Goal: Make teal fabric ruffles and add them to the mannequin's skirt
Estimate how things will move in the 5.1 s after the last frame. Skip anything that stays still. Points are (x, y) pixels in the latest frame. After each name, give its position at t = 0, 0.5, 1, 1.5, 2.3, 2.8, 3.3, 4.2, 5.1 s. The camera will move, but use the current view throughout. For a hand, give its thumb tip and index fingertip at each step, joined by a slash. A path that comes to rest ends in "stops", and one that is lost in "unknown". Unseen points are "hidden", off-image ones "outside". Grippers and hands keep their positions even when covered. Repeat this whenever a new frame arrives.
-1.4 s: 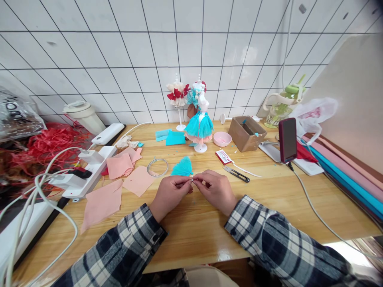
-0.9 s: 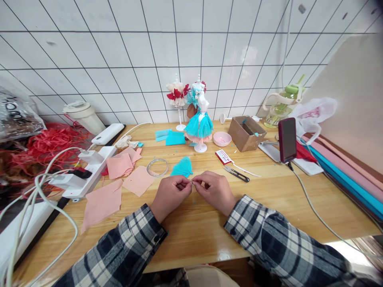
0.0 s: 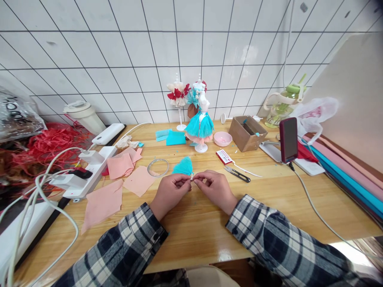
left hand: (191, 182)/(193, 183) (192, 185)/(194, 188) (192, 187)/(194, 189) (192, 184)/(194, 186) (186, 178)/(192, 178) (187, 179)/(190, 181) (185, 181)/(185, 171) (186, 175)/(188, 175) (177, 166)/(183, 167)
right hand: (196, 181)/(193, 180) (197, 184)/(194, 184) (198, 178)/(199, 179) (230, 143)/(234, 144) (211, 154)/(205, 150) (188, 174)/(189, 174) (197, 164)/(190, 162) (193, 171)/(188, 173) (195, 179)/(190, 155)

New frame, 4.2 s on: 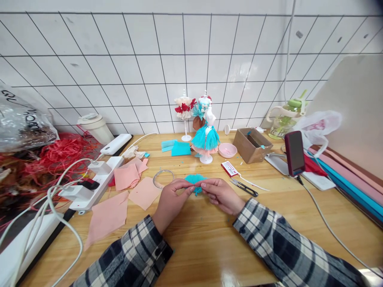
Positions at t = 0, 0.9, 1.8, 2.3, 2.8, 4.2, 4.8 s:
teal fabric ruffle: (194, 182) (195, 184) (191, 179) (194, 176) (194, 175) (195, 179) (202, 184)
left hand: (194, 188)/(195, 188) (185, 179)/(190, 180) (196, 189)/(197, 194) (196, 190)/(197, 193) (196, 190)/(196, 193) (195, 191)/(196, 194) (196, 191)/(193, 179)
right hand: (201, 185)/(195, 185) (202, 192)/(197, 168) (206, 184)/(198, 171) (201, 196)/(194, 190) (201, 193)/(193, 189) (205, 190)/(197, 186) (199, 188)/(200, 180)

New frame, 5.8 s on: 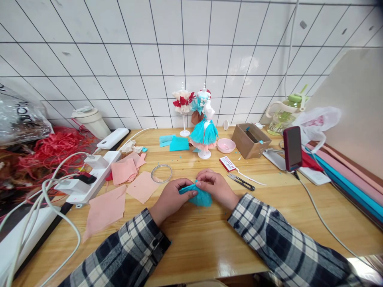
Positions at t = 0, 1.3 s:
teal fabric ruffle: (198, 194) (214, 190)
left hand: (197, 192)/(195, 191) (204, 152)/(199, 151)
right hand: (196, 184)/(198, 185) (221, 180)/(219, 179)

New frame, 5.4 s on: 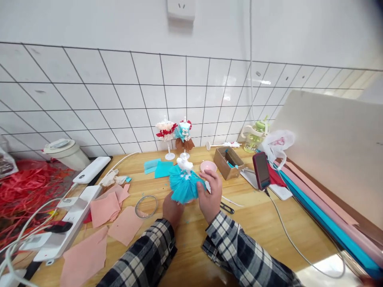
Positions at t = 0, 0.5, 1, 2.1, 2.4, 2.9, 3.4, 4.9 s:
small mannequin with teal and pink skirt: (185, 179) (183, 177) hidden (173, 166) (177, 167) (182, 170) (196, 171) (192, 174)
right hand: (199, 183)/(197, 178) (185, 191)/(195, 177) (195, 194)/(195, 180) (197, 194)/(194, 183) (189, 197)/(185, 191) (187, 199)/(186, 195) (194, 201)/(195, 187) (197, 206)/(195, 204)

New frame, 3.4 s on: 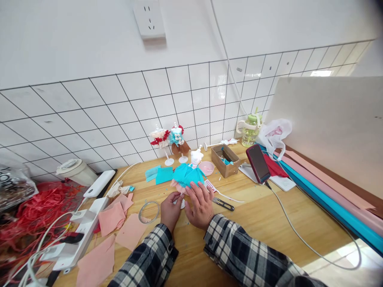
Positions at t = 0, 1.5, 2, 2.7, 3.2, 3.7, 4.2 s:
small mannequin with teal and pink skirt: (190, 173) (188, 176) (182, 176) (174, 174) (180, 175) (181, 175) (183, 176)
right hand: (189, 202)/(187, 188) (192, 207)/(189, 205) (192, 211)/(188, 211) (204, 192)/(201, 185) (198, 195)/(192, 185) (197, 196)/(189, 186) (193, 202)/(188, 187)

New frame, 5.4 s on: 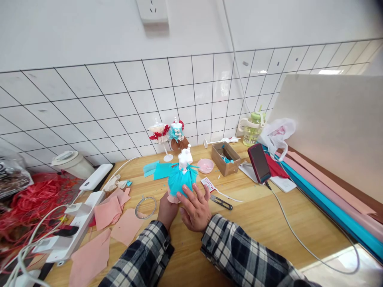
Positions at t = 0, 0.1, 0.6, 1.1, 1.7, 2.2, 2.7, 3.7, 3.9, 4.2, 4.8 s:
small mannequin with teal and pink skirt: (183, 176) (182, 176) (177, 172) (175, 163) stops
smaller pink fabric piece: (127, 226) (127, 226) (127, 226) (127, 226) (127, 226) (139, 238) (163, 220) (175, 221) (173, 221) (173, 221) hidden
larger pink fabric piece: (90, 257) (90, 257) (90, 257) (90, 257) (90, 257) (90, 257) (90, 257) (103, 258) (106, 258) (116, 250) (180, 222)
left hand: (179, 194)/(181, 194) (179, 194)/(181, 194) (175, 190)/(177, 194) (178, 180)/(178, 185) (144, 220)/(148, 213) (123, 238)/(127, 239) (140, 230)/(141, 231) unknown
right hand: (184, 208)/(177, 194) (184, 207)/(177, 192) (177, 231)/(165, 224) (177, 223)/(173, 224) (180, 225)/(174, 228) (176, 226)/(168, 222) (171, 220)/(171, 208) (190, 212)/(184, 202) (180, 230)/(173, 227) (179, 231)/(173, 225) (186, 211)/(187, 209)

